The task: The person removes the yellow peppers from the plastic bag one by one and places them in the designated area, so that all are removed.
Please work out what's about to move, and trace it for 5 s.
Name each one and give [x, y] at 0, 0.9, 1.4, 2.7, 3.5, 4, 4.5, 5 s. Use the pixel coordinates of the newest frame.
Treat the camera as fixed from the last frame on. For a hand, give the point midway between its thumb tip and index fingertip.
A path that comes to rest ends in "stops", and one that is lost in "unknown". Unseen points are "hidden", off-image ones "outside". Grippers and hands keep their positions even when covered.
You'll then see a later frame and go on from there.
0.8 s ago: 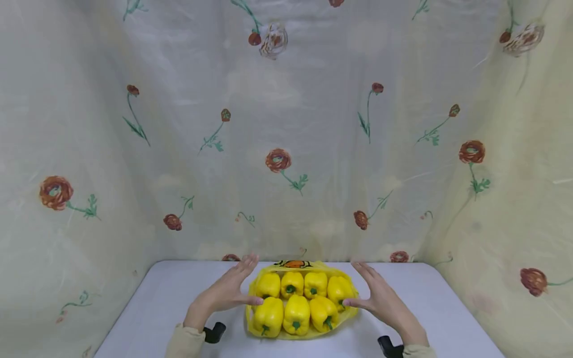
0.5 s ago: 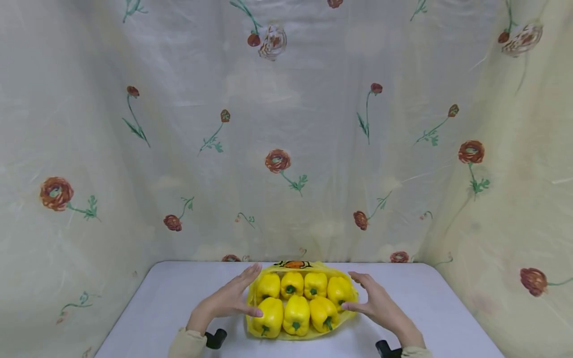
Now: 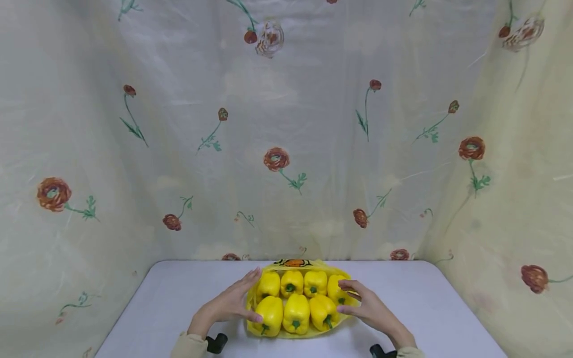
right hand: [339, 285] [326, 288] [323, 293] [324, 299] [326, 303] stops

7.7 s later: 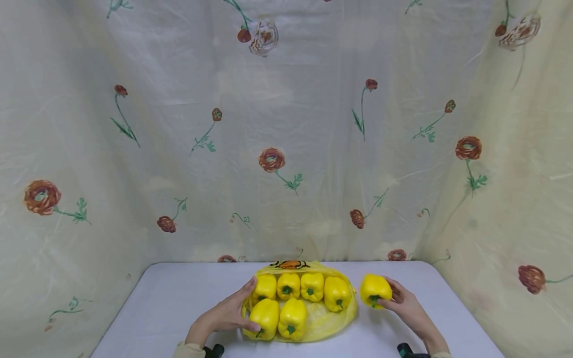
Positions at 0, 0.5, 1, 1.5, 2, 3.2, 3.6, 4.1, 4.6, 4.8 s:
yellow bell pepper: [375, 291] [379, 295] [377, 300] [376, 305] stops
right hand: [378, 279] [382, 284] [380, 286] [380, 290] [379, 292] [383, 276] [375, 270] [361, 271] [343, 277] [337, 279]

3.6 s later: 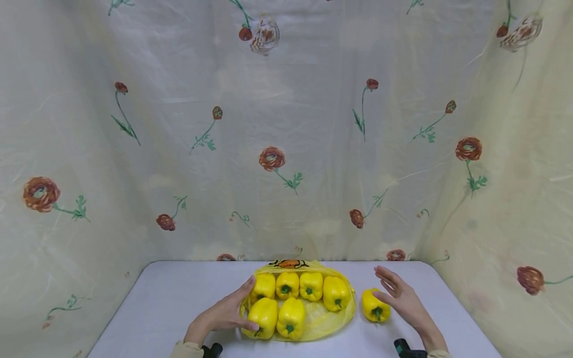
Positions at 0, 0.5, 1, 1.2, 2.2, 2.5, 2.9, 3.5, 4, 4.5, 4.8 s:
right hand: [374, 270] [360, 271] [342, 277] [336, 279] [318, 287] [313, 289] [305, 292] [301, 297] stops

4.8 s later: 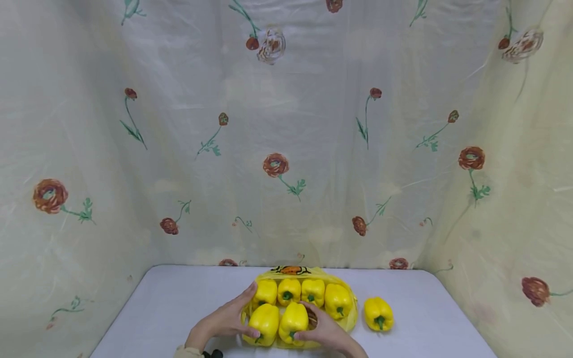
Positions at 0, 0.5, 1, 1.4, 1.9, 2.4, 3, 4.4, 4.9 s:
yellow bell pepper: [294, 323] [298, 319] [306, 314] [315, 309] [331, 300] [353, 296] [379, 292] [413, 310] [411, 317]
right hand: [302, 307] [306, 301] [312, 297] [322, 292] [338, 286] [357, 281] [381, 278] [413, 294] [412, 301]

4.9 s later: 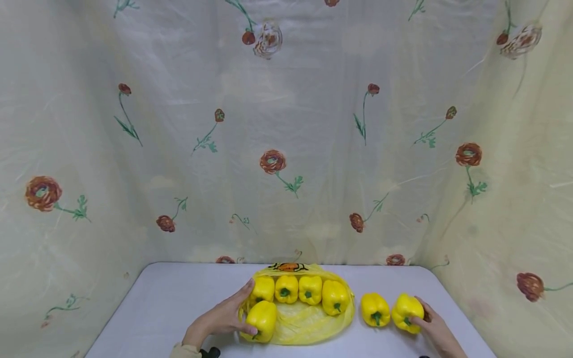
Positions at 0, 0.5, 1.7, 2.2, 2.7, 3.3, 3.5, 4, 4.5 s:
right hand: [409, 297] [409, 300] [412, 292] [412, 283] [395, 274] [354, 273] [342, 276] [315, 287] [301, 291]

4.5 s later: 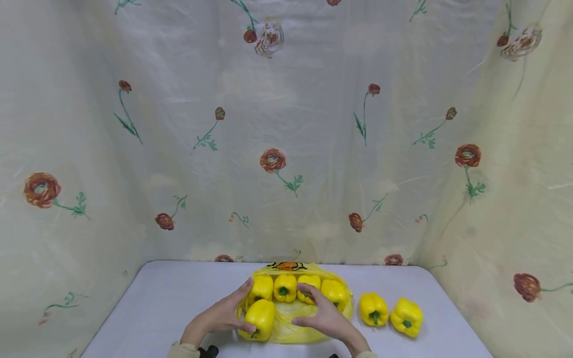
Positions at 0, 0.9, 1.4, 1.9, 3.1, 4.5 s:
yellow bell pepper: [260, 319] [260, 319] [260, 318] [260, 319] [280, 306] [353, 280]
right hand: [300, 290] [280, 296] [272, 307] [271, 307] [289, 292] [357, 269]

